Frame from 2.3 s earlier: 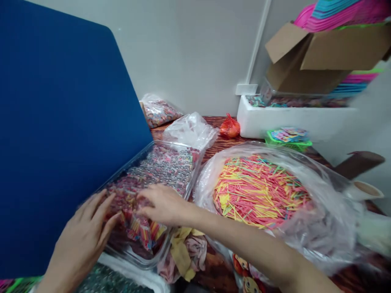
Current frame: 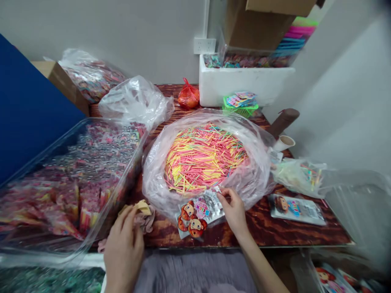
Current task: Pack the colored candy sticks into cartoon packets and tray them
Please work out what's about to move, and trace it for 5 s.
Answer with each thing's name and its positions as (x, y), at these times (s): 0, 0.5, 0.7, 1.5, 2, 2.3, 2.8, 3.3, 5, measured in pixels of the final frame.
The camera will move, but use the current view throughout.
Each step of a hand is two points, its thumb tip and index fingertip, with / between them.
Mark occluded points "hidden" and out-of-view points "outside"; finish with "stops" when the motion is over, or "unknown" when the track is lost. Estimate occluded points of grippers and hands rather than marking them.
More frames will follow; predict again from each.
stack of empty cartoon packets: (200, 213) (204, 209) (201, 209) (193, 203) (190, 201) (191, 200) (193, 197) stops
yellow and pink rag: (139, 218) (129, 223) stops
left hand: (145, 219)/(145, 207) (194, 196)/(195, 199) (196, 199)/(197, 203) (191, 196)/(193, 200) (192, 195)/(194, 200) (193, 197)/(197, 201) (184, 187)/(186, 194) (183, 188)/(185, 195) (209, 186)/(216, 189)
right hand: (220, 193)/(222, 198) (219, 195)/(220, 186) (207, 197)/(205, 197) (204, 190)/(203, 197) (202, 191)/(201, 199) (202, 188)/(202, 198) (207, 161)/(204, 162) (211, 165)/(209, 165) unknown

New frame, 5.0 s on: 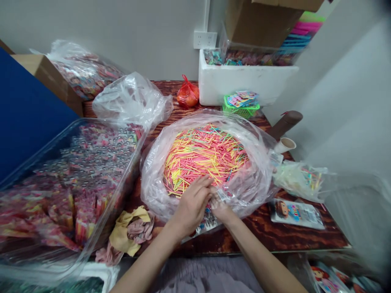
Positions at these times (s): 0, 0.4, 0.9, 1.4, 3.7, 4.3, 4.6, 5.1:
cartoon candy packet: hidden (171, 191) (169, 193) (168, 200) (198, 202) (177, 208) (169, 211) (167, 219)
small bunch of colored candy sticks: hidden (200, 177) (198, 168) (198, 172) hidden hidden (200, 196) (194, 200)
left hand: (210, 196)/(217, 198) (167, 179)/(168, 179) (163, 183)/(164, 184) (166, 185)/(169, 184) (195, 194)/(201, 198) (197, 199)/(204, 204) (164, 200)/(166, 201) (162, 209)/(166, 211)

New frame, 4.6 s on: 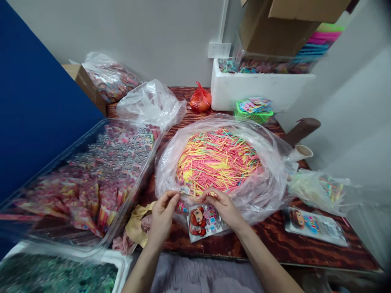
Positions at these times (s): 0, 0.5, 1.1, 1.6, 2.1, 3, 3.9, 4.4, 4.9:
cartoon candy packet: (182, 207) (182, 215) (178, 214) (182, 215) (191, 214) (178, 224) (170, 204) (171, 194) (167, 206)
small bunch of colored candy sticks: (213, 195) (206, 199) (203, 197) (204, 197) (199, 186) (176, 219) (168, 190) (171, 187) (171, 188)
left hand: (179, 196)/(180, 197) (175, 204)/(179, 207) (171, 202)/(176, 204) (177, 207)/(181, 208) (182, 207)/(187, 209) (174, 213)/(178, 207) (167, 183)/(169, 180) (168, 187)/(165, 178) (189, 182)/(192, 173)
right hand: (205, 196)/(202, 200) (199, 201)/(196, 203) (196, 199)/(194, 202) (197, 199)/(195, 201) (200, 177)/(193, 182) (175, 210)/(171, 198) (215, 168)/(211, 169) (213, 152)/(211, 153) (217, 161)/(212, 161)

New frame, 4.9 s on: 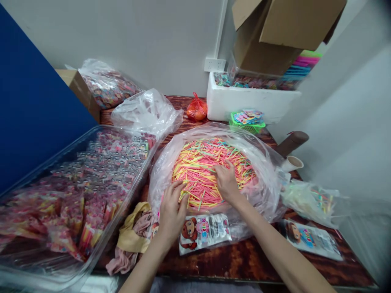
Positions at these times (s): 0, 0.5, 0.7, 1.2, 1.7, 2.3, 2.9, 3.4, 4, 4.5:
cartoon candy packet: hidden hidden hidden hidden hidden (191, 210) (186, 217) (178, 222) (181, 223) (179, 227)
small bunch of colored candy sticks: hidden (220, 175) (221, 180) (226, 193) (225, 190) (225, 185) (221, 199) (215, 204) (211, 206) (207, 211)
left hand: (186, 193)/(188, 184) (213, 188)/(206, 169) (230, 201)/(228, 178) (205, 222)/(205, 210) (199, 212)/(202, 212) (191, 203)/(190, 212) (184, 208)/(184, 208) (179, 205)/(180, 207) (178, 205)/(178, 214) (177, 209)/(177, 208)
right hand: (214, 171)/(209, 171) (220, 179)/(216, 180) (217, 191)/(212, 184) (221, 194)/(217, 193) (221, 189)/(212, 184) (222, 185)/(220, 185) (212, 200)/(210, 199) (207, 205)/(203, 203) (202, 208)/(198, 205) (202, 211)/(195, 209)

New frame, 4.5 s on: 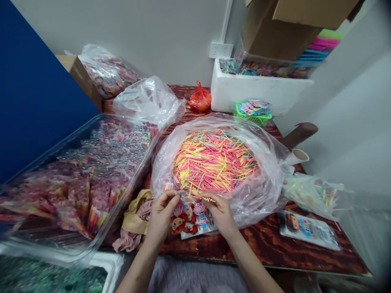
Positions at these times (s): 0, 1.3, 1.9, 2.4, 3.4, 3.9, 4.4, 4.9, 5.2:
cartoon candy packet: (180, 213) (181, 215) (185, 219) (185, 218) (180, 221) (182, 222) (180, 223) (180, 229) (182, 229)
small bunch of colored candy sticks: (208, 199) (212, 188) (195, 184) (193, 195) (182, 212) (186, 210) (184, 214) (184, 218) (185, 219)
left hand: (178, 197)/(178, 196) (178, 202)/(180, 204) (184, 203)/(188, 212) (186, 205)/(191, 209) (180, 205)/(188, 201) (185, 201)/(192, 198) (183, 204)/(187, 208) (182, 206)/(185, 217) (184, 209)/(192, 209)
right hand: (202, 200)/(195, 197) (207, 188)/(205, 187) (194, 178)/(192, 179) (189, 194)/(187, 195) (183, 200)/(180, 201) (191, 199)/(185, 203) (206, 192)/(203, 197) (199, 202)/(197, 207) (200, 199)/(197, 201)

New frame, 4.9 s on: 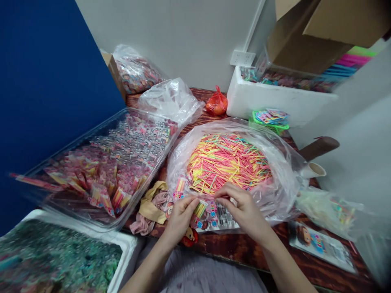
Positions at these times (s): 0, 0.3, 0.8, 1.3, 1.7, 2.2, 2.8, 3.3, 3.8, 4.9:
cartoon candy packet: (196, 220) (198, 220) (198, 217) (200, 217) (174, 207) (179, 199) (179, 189) (175, 209) stops
small bunch of colored candy sticks: (200, 210) (201, 211) (201, 211) (203, 212) (178, 202) (180, 189) (181, 183) (180, 195) stops
small bunch of colored candy sticks: hidden hidden hidden hidden hidden hidden hidden hidden (225, 197) (251, 182)
left hand: (200, 199)/(201, 210) (202, 202)/(208, 203) (201, 203)/(207, 200) (202, 203)/(209, 201) (177, 194)/(180, 195) (174, 187)/(173, 181) (184, 188)/(181, 176) (228, 199)/(232, 181) (222, 208)/(222, 187) (207, 199)/(210, 198)
right hand: (219, 197)/(216, 201) (221, 194)/(217, 195) (227, 190)/(234, 187) (211, 194)/(212, 194) (210, 180)/(205, 181) (209, 157)/(207, 157) (230, 155)/(228, 158) (218, 200)/(209, 203) (225, 200)/(218, 194) (244, 183)/(242, 181)

